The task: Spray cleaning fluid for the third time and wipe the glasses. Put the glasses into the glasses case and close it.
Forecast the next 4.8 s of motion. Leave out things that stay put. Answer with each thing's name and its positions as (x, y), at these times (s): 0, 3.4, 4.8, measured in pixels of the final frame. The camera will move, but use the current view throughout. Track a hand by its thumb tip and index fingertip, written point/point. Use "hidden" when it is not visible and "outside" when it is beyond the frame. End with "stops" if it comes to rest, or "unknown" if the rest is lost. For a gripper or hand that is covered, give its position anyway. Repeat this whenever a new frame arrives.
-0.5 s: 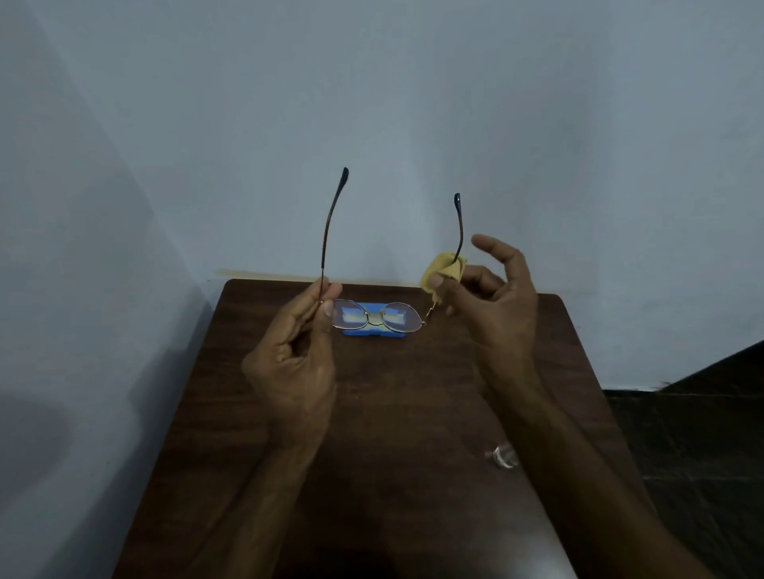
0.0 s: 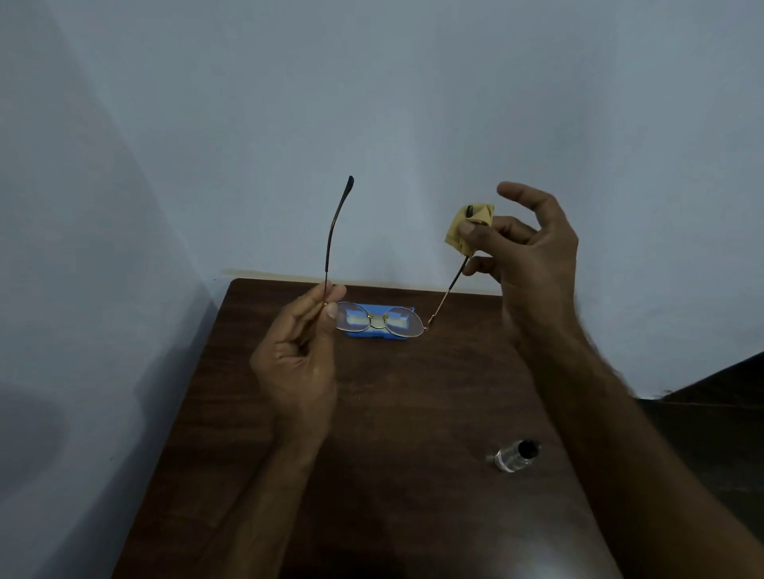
wire-rimmed glasses: (377, 320) (372, 384) (371, 355)
yellow cleaning cloth: (468, 227) (333, 317) (442, 470)
left hand: (333, 309)/(324, 283) (366, 396)/(377, 396) (373, 364)/(378, 358)
right hand: (465, 228)/(499, 191) (327, 318)/(371, 278) (443, 478)/(451, 467)

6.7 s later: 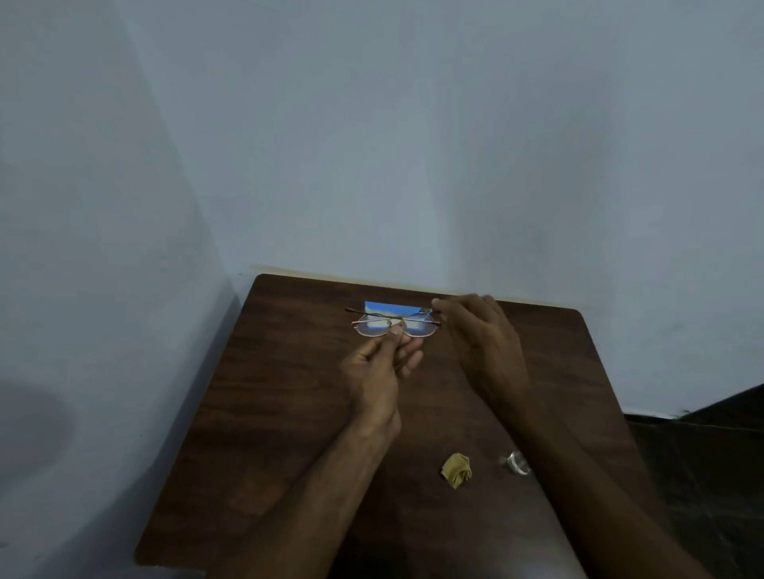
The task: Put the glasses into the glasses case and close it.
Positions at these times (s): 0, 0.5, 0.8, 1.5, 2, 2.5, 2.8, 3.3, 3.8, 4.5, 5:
wire-rimmed glasses: (396, 324) (398, 335) (393, 336) (418, 330) (413, 326) (408, 318) (404, 325) stops
left hand: (400, 333)/(406, 331) (400, 342)/(407, 341) (395, 339)/(401, 341) (366, 324)/(367, 317) (375, 327)/(371, 323) (379, 322)/(374, 300) (379, 320)/(374, 297) (380, 322)/(371, 298) (381, 319)/(369, 297) (397, 370)/(389, 345) (459, 458)/(445, 457)
right hand: (459, 326)/(443, 302) (439, 348)/(434, 319) (428, 347)/(425, 329) (435, 331)/(436, 331) (435, 324)/(432, 324) (429, 316)/(426, 319) (426, 318)/(426, 324) (425, 327)/(428, 331) (424, 327)/(430, 319) (435, 366)/(440, 359) (466, 461)/(465, 451)

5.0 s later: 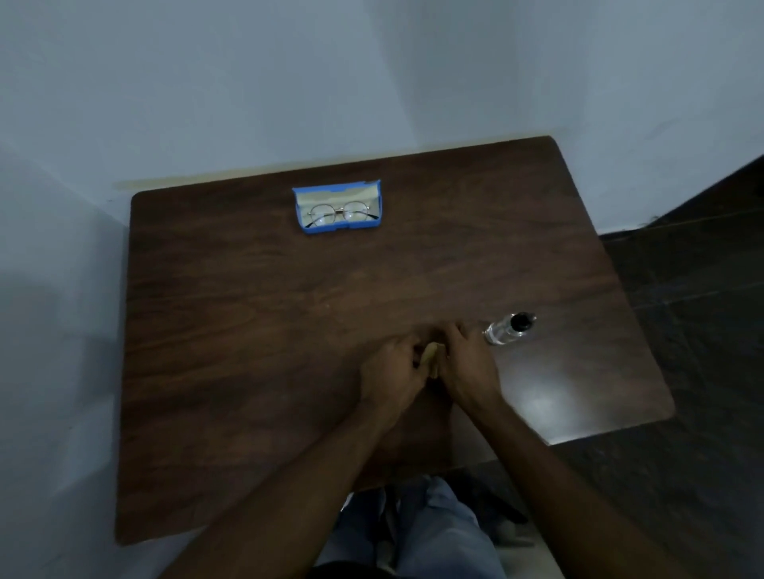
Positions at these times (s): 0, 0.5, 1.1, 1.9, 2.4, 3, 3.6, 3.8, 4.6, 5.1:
yellow cleaning cloth: (432, 358) (428, 346) (406, 299) (389, 252) (367, 245) (338, 209) (338, 210) (337, 213) hidden hidden
left hand: (432, 350)/(418, 350) (421, 344)/(425, 337) (395, 297)/(392, 282) (384, 253)/(382, 248) (342, 238)/(356, 237) (329, 208)/(322, 198) (328, 218)/(327, 208) (327, 218)/(328, 208) (301, 208)/(292, 200) (302, 216)/(287, 198)
right hand: (440, 351)/(439, 339) (435, 352)/(441, 350) (419, 295)/(418, 294) (393, 254)/(391, 245) (383, 237)/(370, 238) (346, 211)/(348, 201) (348, 218)/(348, 212) (344, 221)/(346, 218) (365, 195)/(372, 191) (363, 200)/(373, 193)

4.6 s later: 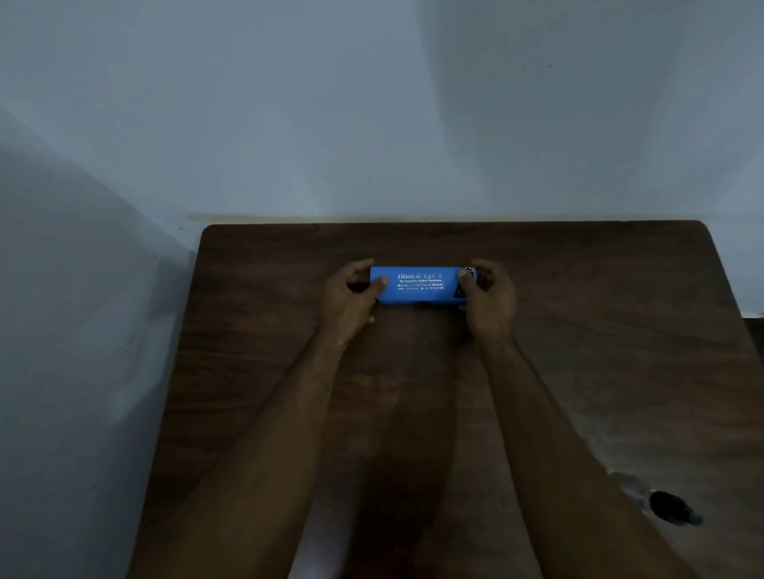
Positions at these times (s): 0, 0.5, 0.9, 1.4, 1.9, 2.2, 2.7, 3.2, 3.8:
blue glasses case: (421, 284) (421, 283) (397, 254) stops
clear spray bottle with black nozzle: (653, 500) (653, 500) (653, 500) (653, 500) (653, 500) (653, 500) (635, 484) (525, 280) (486, 236)
left hand: (383, 276)/(373, 262) (383, 285)/(367, 259) (365, 251)/(348, 242) (375, 316)/(342, 288) (437, 430)/(418, 390) (437, 436)/(419, 396) (439, 380)/(418, 338) (420, 329)/(394, 294) (421, 330)/(394, 293)
right hand: (461, 272)/(469, 267) (459, 280)/(471, 271) (435, 248)/(446, 237) (443, 318)/(469, 287) (526, 545)/(527, 503) (592, 564)/(593, 555) (605, 485)/(636, 479) (520, 297)/(532, 271) (488, 252)/(495, 220)

